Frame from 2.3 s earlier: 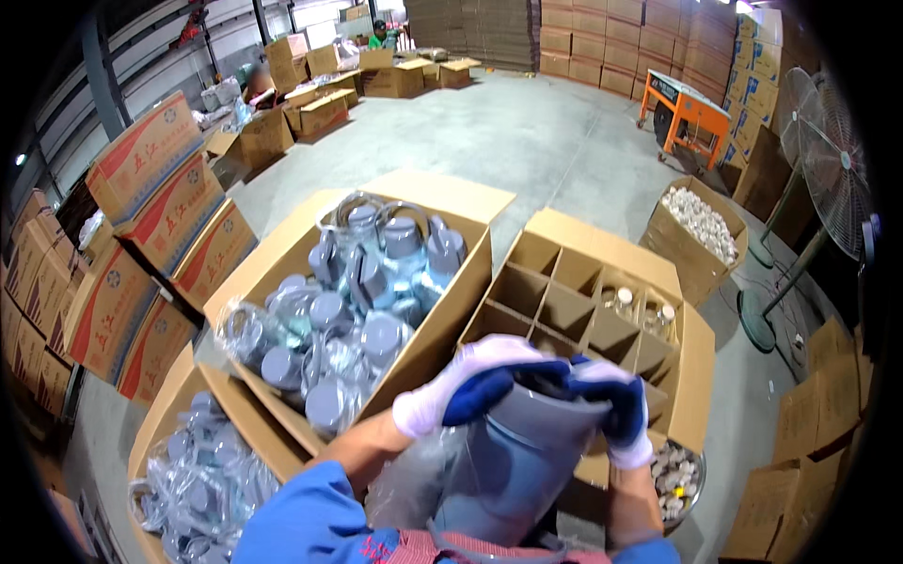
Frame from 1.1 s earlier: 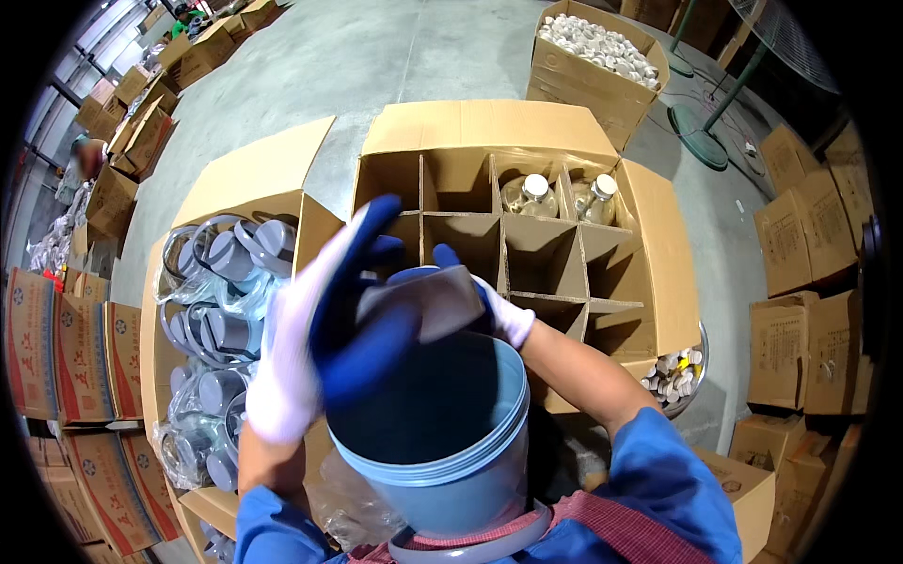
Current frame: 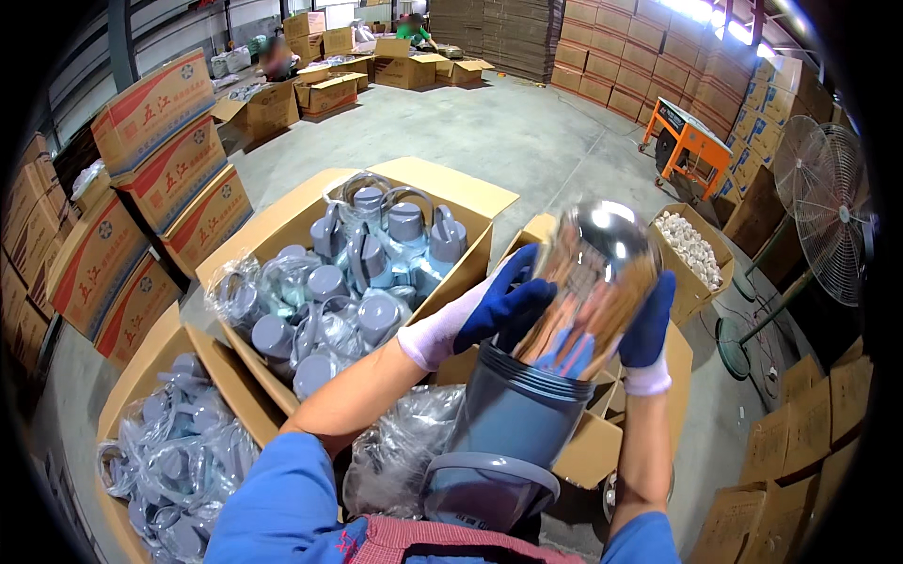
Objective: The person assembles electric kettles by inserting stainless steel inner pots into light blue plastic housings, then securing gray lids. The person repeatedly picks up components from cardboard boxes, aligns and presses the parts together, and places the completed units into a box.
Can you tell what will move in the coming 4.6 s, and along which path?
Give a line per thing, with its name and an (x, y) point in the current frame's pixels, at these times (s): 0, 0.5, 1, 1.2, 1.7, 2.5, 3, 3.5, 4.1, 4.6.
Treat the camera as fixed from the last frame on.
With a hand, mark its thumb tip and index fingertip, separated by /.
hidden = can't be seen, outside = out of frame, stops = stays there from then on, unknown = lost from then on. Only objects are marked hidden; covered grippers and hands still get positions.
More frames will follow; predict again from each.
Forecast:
light blue kettle housing with handle: (508, 437) (500, 440) (521, 376) (515, 401) (505, 426) (493, 438) (492, 447) (485, 439) (495, 437) (493, 459)
round gray screw-on lid: hidden (508, 293) (530, 259) (539, 323) (532, 341) (514, 355) (515, 361) (506, 359) (530, 361) (524, 377)
shiny silver inner pot: (590, 289) (515, 389) (523, 353) hidden hidden hidden hidden hidden hidden hidden
left hand: (547, 285)/(541, 238) (536, 370)/(547, 347) (499, 271)/(483, 222) (520, 283)/(518, 269) (507, 328)/(516, 317) (456, 310)/(493, 332) (489, 403)/(493, 321) (438, 299)/(470, 332) (500, 340)/(514, 332) (472, 345)/(491, 347)
right hand: (659, 283)/(631, 250) (594, 325)/(546, 316) (590, 289)/(566, 275) (614, 299)/(561, 298) (598, 318)/(548, 324) (570, 366)/(548, 351) (543, 387)/(556, 328) (568, 329)/(530, 338) (613, 334)/(545, 336) (583, 371)/(558, 363)

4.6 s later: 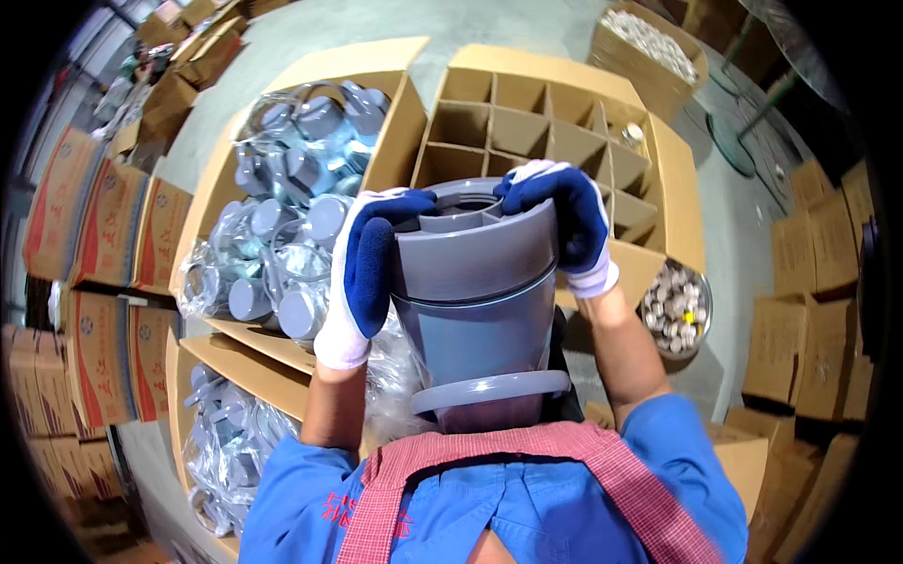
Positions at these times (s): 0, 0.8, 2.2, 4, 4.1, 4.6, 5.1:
light blue kettle housing with handle: (480, 345) (457, 458) (462, 338) (482, 317) (483, 313) (505, 314) (544, 326)
round gray screw-on lid: (473, 233) (434, 370) (446, 221) (503, 213) (514, 214) (537, 191) (609, 190)
left hand: (383, 219)/(422, 208) (362, 322)/(452, 315) (378, 211)/(395, 189) (363, 168)/(431, 188) (407, 178)/(441, 171) (382, 185)/(406, 148) (378, 284)/(371, 235)
right hand: (555, 200)/(518, 198) (599, 274)/(509, 332) (520, 207)/(495, 167) (550, 165)/(514, 161) (557, 168)/(516, 152) (612, 150)/(539, 152) (667, 195)/(605, 175)

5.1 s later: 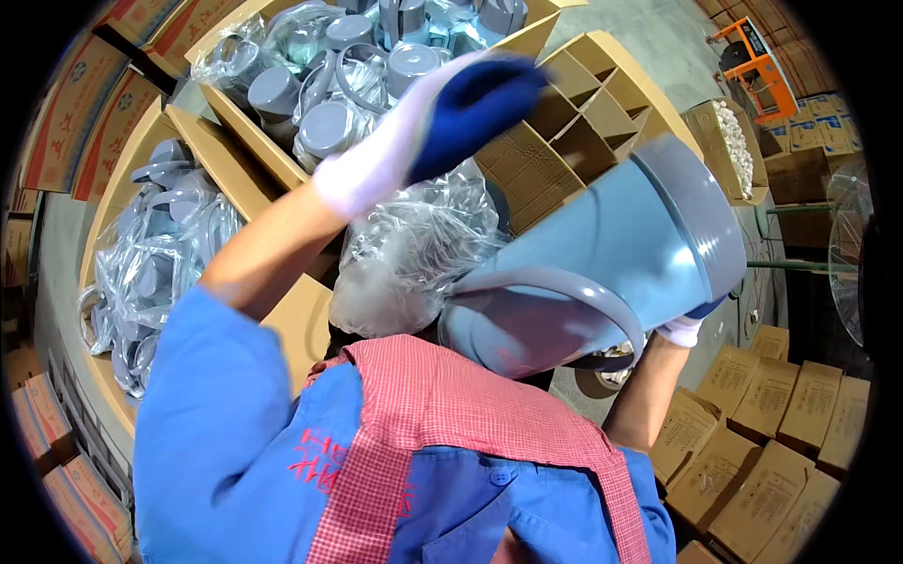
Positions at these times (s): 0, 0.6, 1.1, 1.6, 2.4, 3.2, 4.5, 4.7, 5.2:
light blue kettle housing with handle: (578, 275) (591, 247) (579, 237) (530, 259) (635, 189) (465, 21) (461, 40) stops
round gray screw-on lid: (694, 211) (673, 170) (627, 173) hidden hidden hidden hidden hidden hidden
clear plastic bag: (412, 251) (578, 49) (591, 147) (531, 158) (612, 190) (456, 52) stops
light blue kettle housing with handle: (499, 18) (499, 18) (499, 18) (499, 18) (499, 18) (499, 18) (535, 249) (542, 234) (565, 218)
round gray screw-on lid: hidden hidden hidden hidden hidden hidden (646, 174) (663, 150) (662, 112)
left hand: (535, 129)/(548, 89) outside (487, 195)/(501, 157) (439, 259)/(458, 250) (482, 267)/(524, 217) outside (552, 262)/(629, 214) (612, 97)/(624, 92) (614, 58)/(622, 54)
right hand: (730, 246)/(697, 200) (766, 118)/(728, 89) (626, 248)/(621, 221) (454, 419)/(458, 395) (609, 402)/(605, 415) (471, 1)/(454, 13) (695, 192)/(653, 151) (679, 154)/(644, 120) (705, 134)/(657, 101)

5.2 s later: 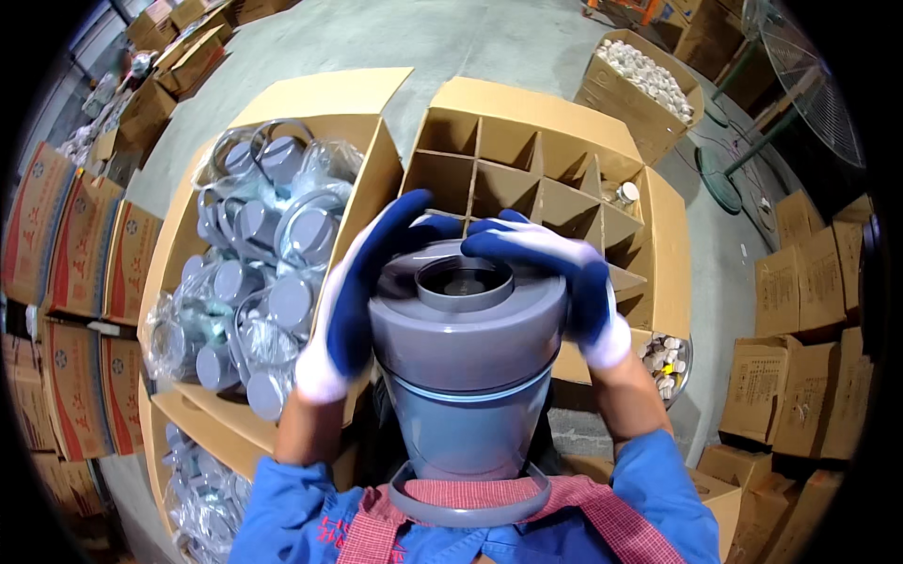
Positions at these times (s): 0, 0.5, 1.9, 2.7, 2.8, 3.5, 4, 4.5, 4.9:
light blue kettle housing with handle: (466, 420) (439, 342) (457, 400) (485, 391) (485, 391) (487, 407) (474, 424) (474, 414) (477, 432)
round gray screw-on lid: (467, 307) (448, 163) (453, 228) (428, 174) (419, 189) (474, 346) (497, 355) (466, 360) (457, 365)
shiny silver inner pot: (622, 196) hidden (471, 343) (489, 355) (489, 355) hidden hidden hidden hidden
left hand: (383, 262)/(405, 211) (385, 130)/(421, 124) (434, 396)/(475, 321) (456, 220)/(410, 167) (441, 215)/(407, 163) (431, 424)/(458, 313) (487, 400)/(492, 359) (391, 347)/(422, 335) (370, 296)/(431, 321)
right hand: (567, 236)/(497, 210) (594, 156)/(597, 145) (537, 227)/(464, 219) (461, 213)/(462, 196) (456, 229)/(468, 182) (636, 239)/(557, 226) (571, 224)/(481, 297) (577, 240)/(482, 293) (513, 418)/(498, 389)

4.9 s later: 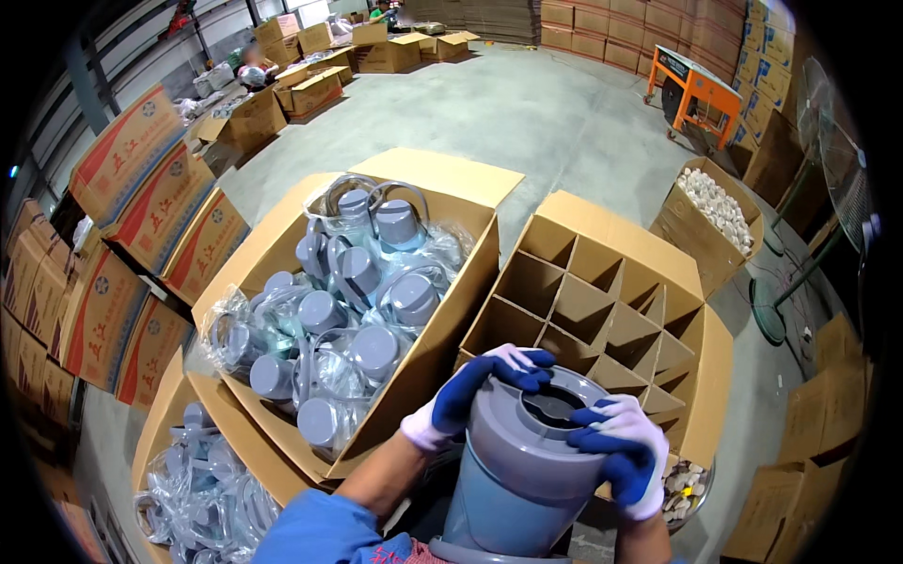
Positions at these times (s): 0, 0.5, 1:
light blue kettle housing with handle: (511, 505) (515, 504) (535, 494)
round gray screw-on lid: (543, 420) (535, 445) (556, 436)
left hand: (486, 354)/(526, 386) (469, 379)/(510, 411) (528, 449)/(543, 414)
right hand: (582, 462)/(574, 440) (632, 404)/(593, 447) (639, 360)/(572, 376)

